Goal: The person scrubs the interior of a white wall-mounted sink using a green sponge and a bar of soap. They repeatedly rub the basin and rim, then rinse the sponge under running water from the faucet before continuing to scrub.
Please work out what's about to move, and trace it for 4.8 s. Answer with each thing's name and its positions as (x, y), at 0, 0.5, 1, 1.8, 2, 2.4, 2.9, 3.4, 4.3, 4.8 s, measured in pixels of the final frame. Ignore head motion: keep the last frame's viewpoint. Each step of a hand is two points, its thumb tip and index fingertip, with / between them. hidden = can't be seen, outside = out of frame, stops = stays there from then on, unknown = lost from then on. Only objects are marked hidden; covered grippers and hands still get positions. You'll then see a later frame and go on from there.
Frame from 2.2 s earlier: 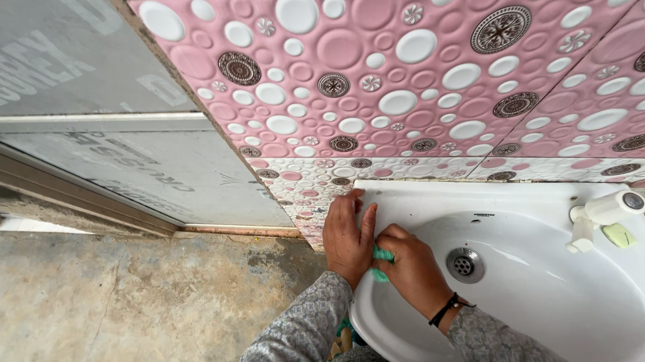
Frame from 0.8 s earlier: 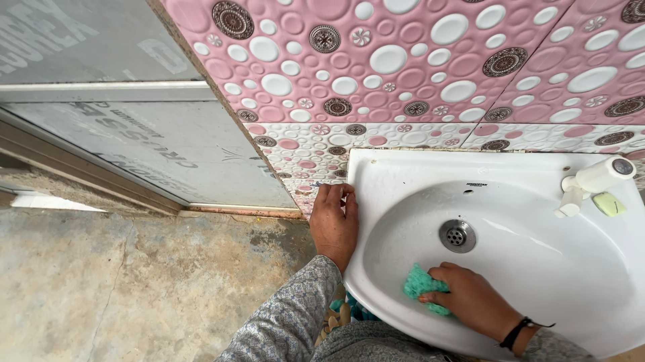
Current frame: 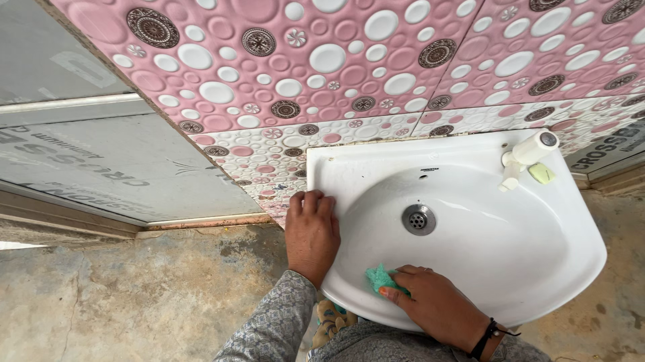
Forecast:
green scrubbing sponge: (383, 280) (440, 289) (499, 296) (404, 300) (442, 276) (467, 282) (453, 270) (431, 279) (449, 259) (452, 258)
left hand: (330, 214)/(329, 199) (324, 213)/(326, 199) (316, 218)/(322, 205) (313, 216)/(317, 204) (317, 222)/(319, 209) (476, 296)/(456, 270) (454, 286)/(440, 270) (419, 273)/(427, 269) (433, 266)/(440, 252) (450, 262)/(451, 250)
right hand: (392, 293)/(395, 288) (462, 299)/(450, 294) (519, 300)/(493, 289) (421, 304)/(404, 296) (450, 287)/(433, 264) (472, 293)/(444, 255) (497, 257)/(485, 247) (501, 251)/(492, 247) (515, 242)/(505, 239) (515, 244)/(503, 235)

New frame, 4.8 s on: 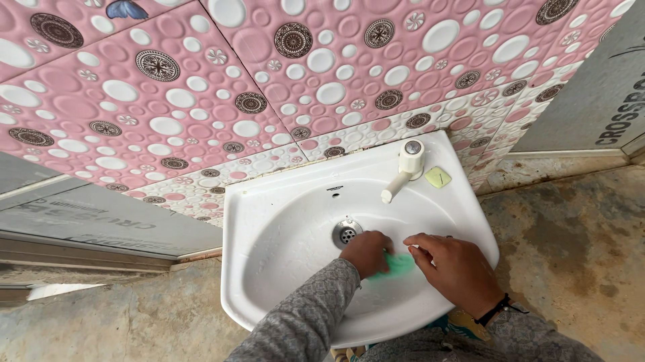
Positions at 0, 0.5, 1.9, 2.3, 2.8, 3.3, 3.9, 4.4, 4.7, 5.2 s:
green scrubbing sponge: (393, 265) (405, 278) (393, 231) (397, 225) (411, 307) (417, 276) (356, 275) (396, 267) (327, 249) (315, 241)
left hand: (389, 271)/(393, 258) (401, 285)/(404, 267) (386, 228)/(393, 225) (388, 228)/(389, 226) (399, 317)/(415, 303) (414, 282)/(419, 268) (357, 276)/(347, 271) (378, 263)/(382, 257) (321, 240)/(318, 238) (313, 236)/(312, 235)
right hand: (414, 251)/(407, 243) (418, 241)/(413, 232) (451, 236)/(434, 235) (451, 235)/(435, 235) (458, 224)/(445, 222) (439, 233)/(427, 230) (432, 252)/(424, 251) stops

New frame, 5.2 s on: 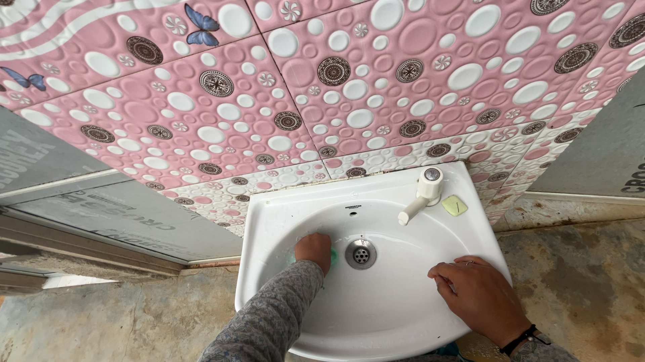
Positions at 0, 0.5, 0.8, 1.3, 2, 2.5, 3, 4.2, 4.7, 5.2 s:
green scrubbing sponge: (326, 257) (424, 272) (391, 259) (367, 299) (350, 294) (398, 255) (411, 291) (337, 341) (425, 324) (400, 308)
left hand: (324, 252)/(324, 251) (413, 263)/(417, 264) (377, 257)/(381, 256) (361, 302)/(364, 287) (350, 285)/(346, 277) (391, 256)/(392, 252) (402, 292)/(405, 279) (332, 350)/(345, 337) (413, 336)/(423, 329) (380, 319)/(388, 315)
right hand: (438, 280)/(432, 274) (436, 281)/(433, 273) (435, 278)/(432, 272) (436, 278)/(432, 272) (438, 278)/(436, 272) (436, 278)/(434, 272) (438, 278)/(435, 272) (439, 279)/(435, 270) (426, 285)/(426, 278) (420, 302)/(415, 299)

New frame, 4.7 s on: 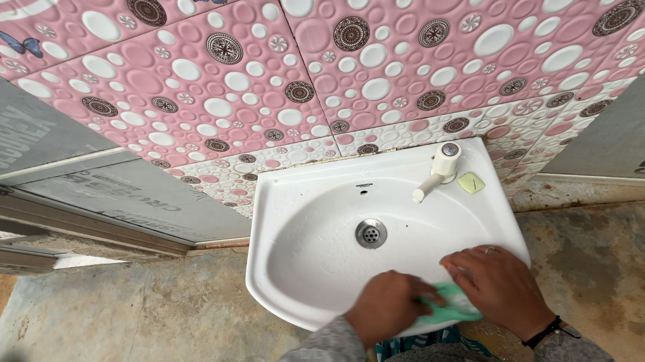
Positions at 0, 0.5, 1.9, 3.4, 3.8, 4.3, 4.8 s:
green scrubbing sponge: (443, 305) (415, 289) (375, 241) (353, 246) (324, 277) (289, 216) (319, 180)
left hand: (431, 316)/(441, 309) (395, 299)/(402, 295) (365, 242)/(364, 240) (346, 239)/(345, 238) (320, 269)/(314, 268) (277, 229)/(280, 215) (306, 181)/(313, 179)
right hand: (447, 266)/(445, 260) (437, 283)/(430, 280) (436, 287)/(434, 280) (441, 283)/(441, 275) (449, 278)/(450, 272) (420, 278)/(416, 269) (421, 276)/(417, 268)

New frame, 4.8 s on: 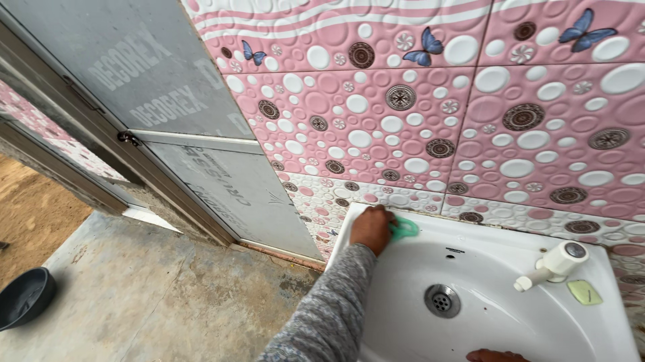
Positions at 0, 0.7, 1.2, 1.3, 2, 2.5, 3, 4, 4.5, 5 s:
green scrubbing sponge: (401, 228) (385, 246) (435, 251) (410, 245) (533, 263) (507, 250) (507, 248) (529, 243) (525, 278) (515, 264)
left hand: (387, 225)/(395, 226) (381, 260)/(386, 245) (423, 270)/(432, 245) (401, 256)/(404, 240) (523, 288)/(534, 280) (507, 280)/(537, 261) (505, 276)/(531, 261) (496, 272)/(531, 263) (506, 278)/(524, 275) (505, 295)/(526, 267)
right hand: outside/(467, 357) outside (474, 359)/(470, 356) (478, 356)/(470, 356) (504, 341)/(490, 342) (502, 351)/(489, 347) (493, 350)/(480, 350) (490, 346)/(480, 345) (488, 347)/(478, 345) (485, 347)/(474, 346)

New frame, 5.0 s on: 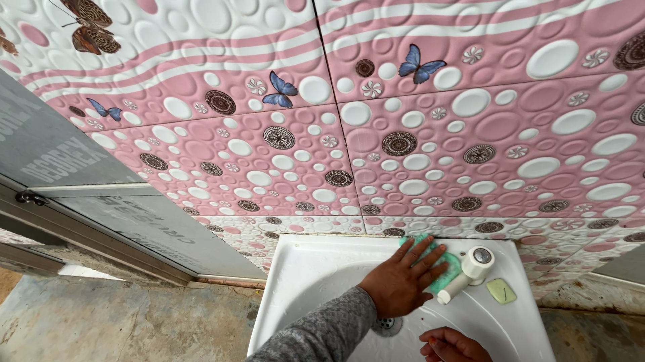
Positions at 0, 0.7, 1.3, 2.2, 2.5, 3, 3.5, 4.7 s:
green scrubbing sponge: (433, 263) (444, 251) (445, 264) (370, 250) (316, 245) (307, 260) (302, 260) (333, 344)
left hand: (429, 296)/(443, 265) (442, 287)/(459, 265) (432, 276)/(439, 264) (359, 252)/(358, 245) (303, 243)/(304, 237) (293, 259)/(298, 254) (293, 256)/(299, 252) (322, 337)/(321, 336)
right hand: (436, 339)/(427, 340) (435, 338)/(428, 339) (437, 338)/(429, 336) (438, 324)/(432, 324) (439, 321)/(432, 322) (440, 318)/(433, 320) (443, 322)/(435, 322) (427, 329)/(422, 330)

